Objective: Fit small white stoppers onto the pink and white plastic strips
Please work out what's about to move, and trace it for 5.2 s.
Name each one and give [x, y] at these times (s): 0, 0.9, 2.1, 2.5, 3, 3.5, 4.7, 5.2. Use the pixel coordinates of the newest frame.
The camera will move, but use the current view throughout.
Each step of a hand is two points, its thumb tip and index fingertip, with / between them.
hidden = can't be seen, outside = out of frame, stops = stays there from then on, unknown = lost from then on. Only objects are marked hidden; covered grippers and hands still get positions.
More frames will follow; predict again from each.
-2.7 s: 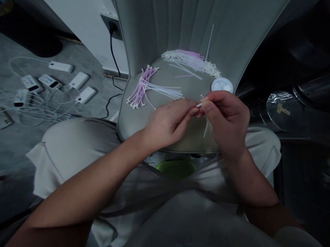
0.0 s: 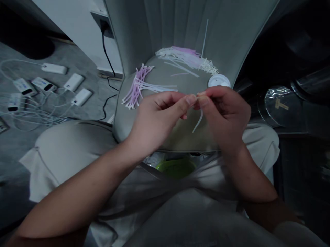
left hand: [197, 96]/[192, 108] [181, 82]/[179, 91] [191, 112]/[195, 110] [192, 116]/[192, 116] [193, 110]/[193, 118] [200, 116]/[201, 118] [200, 117]/[199, 119] [199, 116]/[199, 121]
right hand: [201, 98]/[198, 101] [203, 92]/[199, 99] [199, 103]/[200, 107] [199, 105]/[201, 109] [205, 105]/[204, 108] [211, 107]/[210, 110] [204, 106]/[204, 112] [201, 104]/[199, 116]

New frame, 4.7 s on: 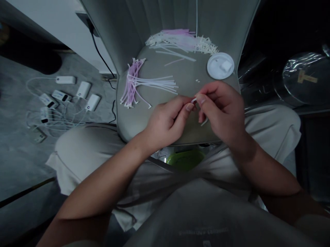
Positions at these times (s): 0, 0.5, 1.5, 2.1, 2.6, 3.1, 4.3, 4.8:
right hand: [196, 94]/[198, 100] [191, 91]/[193, 106] [200, 86]/[198, 96] [196, 92]/[196, 97] stops

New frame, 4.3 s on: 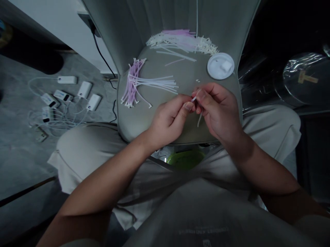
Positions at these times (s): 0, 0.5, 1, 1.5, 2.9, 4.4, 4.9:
right hand: [196, 90]/[194, 97] [196, 91]/[195, 98] [196, 94]/[194, 99] [197, 93]/[196, 101] [204, 101]/[202, 106] [200, 102]/[201, 106] [200, 101]/[201, 105]

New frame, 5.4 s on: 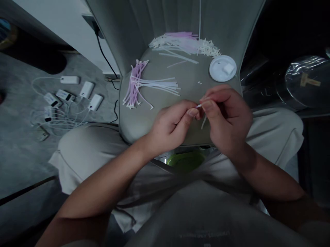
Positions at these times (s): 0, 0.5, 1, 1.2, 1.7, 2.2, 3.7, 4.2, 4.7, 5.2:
pink and white plastic strip: [200, 106] [200, 106] [200, 106] [199, 107] [201, 107] [200, 106] [198, 109] [201, 112] [201, 116] [203, 112]
left hand: [196, 112]/[200, 120] [197, 113]/[200, 119] [198, 112]/[199, 120] [197, 113]/[200, 120] [197, 111]/[199, 120] [198, 112]/[200, 119] [197, 114]/[199, 119] [202, 109]/[200, 116] [205, 108]/[200, 120] [201, 101]/[190, 113]
right hand: [205, 102]/[204, 107] [205, 103]/[204, 107] [205, 103]/[204, 107] [203, 104]/[204, 108] [207, 104]/[204, 109] [205, 104]/[205, 107] [200, 108]/[202, 112] [198, 104]/[202, 112] [197, 108]/[200, 113] [200, 102]/[202, 108]

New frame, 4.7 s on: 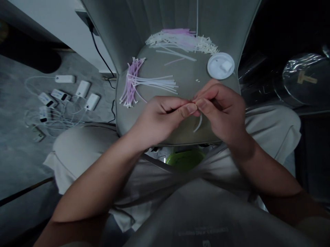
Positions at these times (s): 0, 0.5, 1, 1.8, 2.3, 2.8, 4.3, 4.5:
pink and white plastic strip: [200, 113] [201, 109] [199, 106] [194, 102] stops
left hand: [203, 105]/[198, 117] [199, 98]/[188, 110] [198, 94]/[190, 104] [197, 101]/[186, 107] [199, 103]/[188, 106] [191, 104]/[189, 105] [196, 102]/[190, 104] [198, 101]/[189, 104]
right hand: [195, 105]/[198, 110] [197, 99]/[200, 105] [199, 90]/[200, 103] [196, 94]/[199, 105] stops

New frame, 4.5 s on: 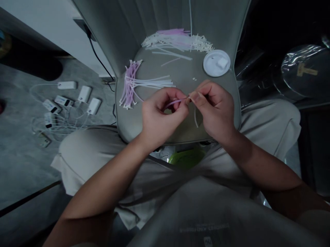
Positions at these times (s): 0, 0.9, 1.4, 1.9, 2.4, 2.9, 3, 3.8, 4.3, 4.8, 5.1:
pink and white plastic strip: [189, 99] [189, 96] [192, 99] [189, 99] [190, 101] [191, 102] [190, 101] [187, 102] [186, 95] [154, 92] [129, 99]
left hand: [193, 99]/[185, 102] [190, 97]/[184, 98] [189, 101]/[187, 99] [189, 102]/[187, 104] [193, 101]/[188, 105] [188, 102]/[187, 104] [187, 102]/[187, 104] [188, 102]/[188, 104] [185, 92]/[184, 96] [145, 72]/[148, 84] [122, 74]/[125, 81]
right hand: [191, 91]/[195, 103] [193, 93]/[189, 106] [190, 97]/[189, 111] [192, 98]/[196, 112] [191, 102]/[199, 115] [189, 102]/[199, 115] [189, 103]/[198, 115] [189, 105]/[197, 115] [200, 85]/[196, 91] [211, 72]/[209, 84] [211, 73]/[210, 88]

